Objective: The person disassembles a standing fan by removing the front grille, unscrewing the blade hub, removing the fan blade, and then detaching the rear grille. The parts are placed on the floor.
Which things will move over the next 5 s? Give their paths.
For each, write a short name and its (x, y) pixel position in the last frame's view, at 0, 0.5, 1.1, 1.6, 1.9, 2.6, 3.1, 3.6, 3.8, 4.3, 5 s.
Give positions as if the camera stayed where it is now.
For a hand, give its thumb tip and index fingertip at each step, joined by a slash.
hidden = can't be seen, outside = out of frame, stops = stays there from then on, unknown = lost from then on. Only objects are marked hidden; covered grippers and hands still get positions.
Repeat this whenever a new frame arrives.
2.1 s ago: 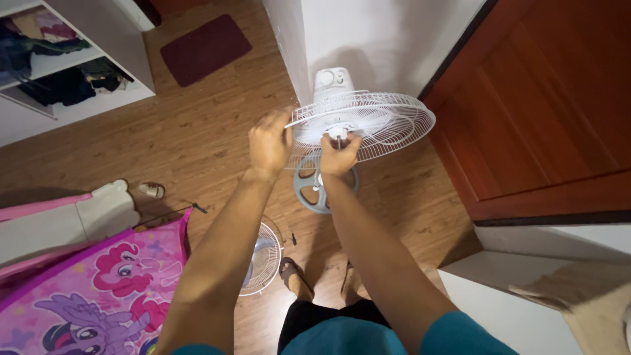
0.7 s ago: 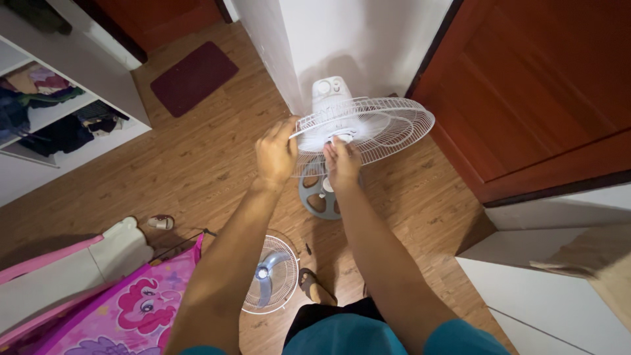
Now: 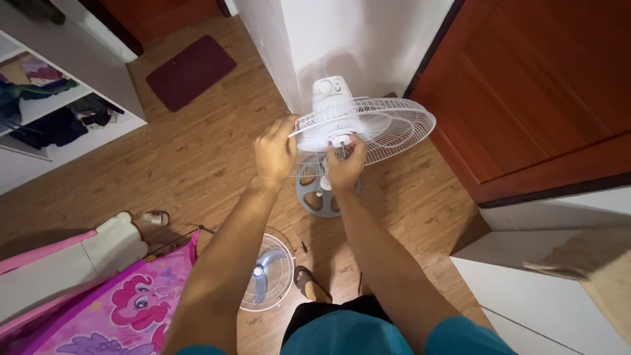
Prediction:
right hand: (331, 145)/(351, 139) (351, 140)/(349, 139) (354, 139)/(339, 142) (345, 136)/(347, 140) (347, 135)/(350, 135) (348, 133)/(337, 137) (348, 133)/(338, 136) (348, 132)/(335, 137) (349, 134)/(340, 139) (341, 132)/(339, 136) (349, 134)/(347, 140)

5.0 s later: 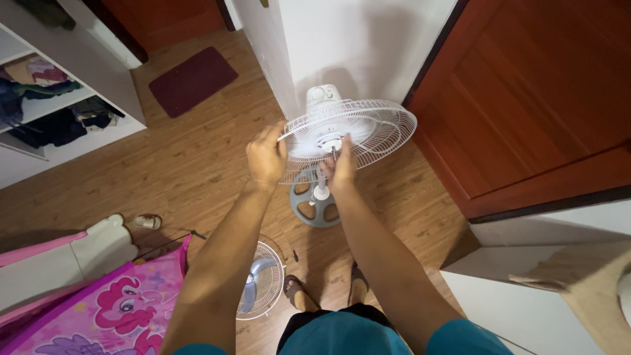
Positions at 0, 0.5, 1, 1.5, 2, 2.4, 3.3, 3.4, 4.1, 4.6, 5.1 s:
white rear fan grille: (345, 136) (345, 136) (345, 136) (345, 137) (343, 136) (344, 137) (343, 137) (343, 138) (346, 146) (347, 170) (323, 242)
white plastic grille lock nut: (331, 145) (334, 144) (333, 145) (330, 148) (328, 146) (329, 147) (336, 165) (339, 173) (350, 171) (354, 182) (345, 235)
left hand: (281, 134)/(286, 121) (281, 135)/(285, 121) (280, 133)/(286, 121) (280, 135)/(285, 122) (280, 133)/(286, 121) (280, 135)/(285, 121) (280, 135)/(285, 122) (280, 135)/(286, 123) (280, 147)/(286, 135) (281, 182)/(282, 169) (264, 285)/(261, 278)
right hand: (345, 142)/(343, 147) (331, 144)/(345, 146) (329, 144)/(340, 144) (332, 142)/(331, 146) (336, 139)/(329, 144) (343, 139)/(328, 144) (344, 160)/(338, 163) (346, 167)/(340, 170) (358, 165)/(355, 168) (362, 176)/(359, 181) (349, 225)/(347, 226)

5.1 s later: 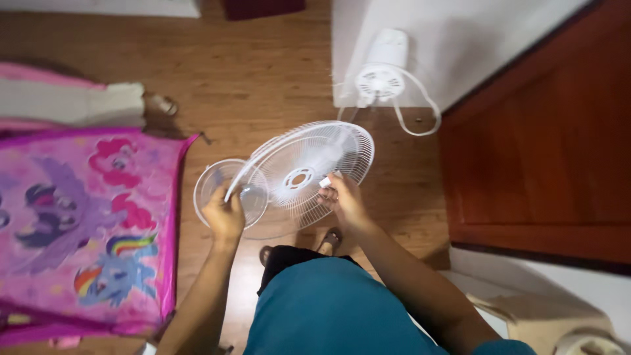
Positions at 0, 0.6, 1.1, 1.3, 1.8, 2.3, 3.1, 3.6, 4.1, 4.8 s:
white rear fan grille: (303, 177) (243, 190) (244, 160) (250, 156) (266, 149) (268, 145) stops
white plastic grille lock nut: (325, 182) (263, 199) (267, 167) (268, 159) (278, 158) (280, 158) (277, 156) (268, 146) stops
left hand: (235, 188)/(235, 181) (196, 230)/(195, 230) (218, 196)/(217, 195) (230, 189)/(228, 189) (255, 180)/(254, 179) (263, 175)/(263, 174) (262, 175)/(262, 178) (257, 182)/(259, 182) (262, 178)/(263, 178) (286, 164)/(289, 164)
right hand: (333, 175)/(331, 176) (261, 192)/(263, 191) (260, 163)/(263, 161) (262, 156)/(265, 155) (273, 158)/(275, 153) (275, 160)/(277, 154) (274, 160)/(275, 150) (265, 150)/(265, 141) (269, 153)/(269, 143) (305, 171)/(305, 168)

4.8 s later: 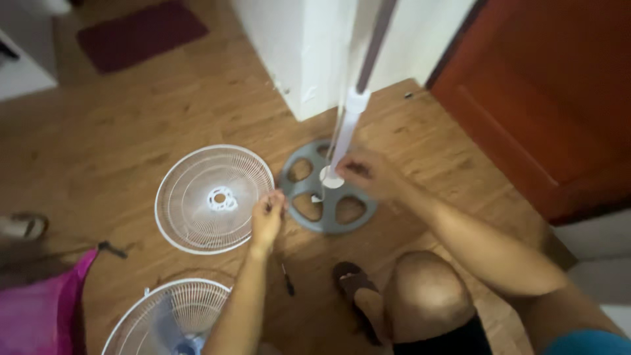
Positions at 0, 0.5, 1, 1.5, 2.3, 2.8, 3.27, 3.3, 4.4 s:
standing fan body with motor, pole and gray base: (357, 101) (357, 101) (357, 101) (357, 101) (357, 101) (357, 101) (357, 101) (357, 101) (366, 45)
white power cord: (333, 138) (333, 138) (328, 62) outside (398, 166) (441, 138) (413, 131) (414, 130) (504, 133)
left hand: (280, 195)/(284, 194) (312, 25)/(311, 15) outside outside (391, 158)/(383, 154) (396, 162)/(388, 164) (401, 165)/(393, 165) (402, 164)/(395, 163) outside
right hand: (340, 173)/(337, 169) (528, 35)/(529, 26) outside outside (482, 185)/(456, 140) (431, 156)/(419, 136) (420, 160)/(408, 147) (422, 158)/(411, 146) (449, 39)/(441, 26)

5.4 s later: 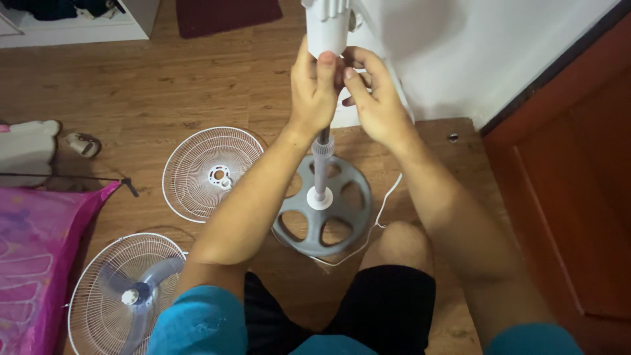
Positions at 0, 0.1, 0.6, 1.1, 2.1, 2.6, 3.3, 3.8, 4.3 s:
standing fan body with motor, pole and gray base: (323, 123) (326, 125) (319, 110) (316, 113) (355, 104) (356, 80) (352, 89) stops
small white screw knob: hidden hidden hidden (352, 25) (351, 28) (355, 32) (354, 35) (356, 35) (364, 33)
left hand: (329, 54)/(336, 38) (325, 52)/(336, 34) (322, 48)/(336, 37) (315, 55)/(334, 38) (336, 34)/(328, 33) (345, 40)/(336, 27) stops
right hand: (348, 73)/(346, 52) (346, 82)/(346, 55) (344, 149)/(334, 117) (386, 23)/(372, 39) (348, 16)/(343, 36) (352, 25)/(342, 30) (354, 35)/(340, 31) (357, 40)/(344, 26) (366, 43)/(352, 10)

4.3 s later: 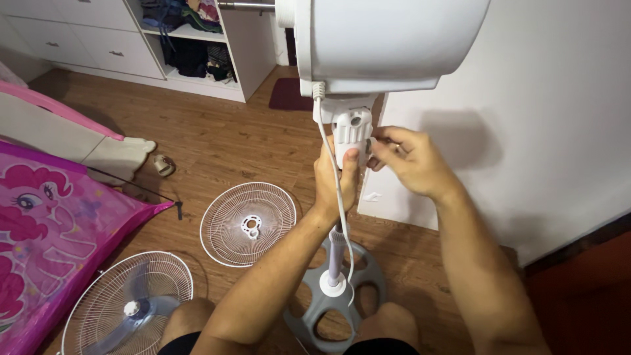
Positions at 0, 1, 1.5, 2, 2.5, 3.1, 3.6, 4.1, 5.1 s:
left hand: (354, 150)/(351, 139) (355, 147)/(353, 135) (354, 147)/(352, 136) (353, 147)/(352, 135) (361, 142)/(356, 132) (362, 137)/(353, 123) stops
right hand: (374, 154)/(369, 128) (371, 150)/(366, 130) (374, 151)/(370, 125) (374, 153)/(370, 126) (372, 153)/(366, 135) (348, 186)/(354, 147) (377, 142)/(365, 138) (372, 149)/(368, 132) (376, 147)/(373, 126)

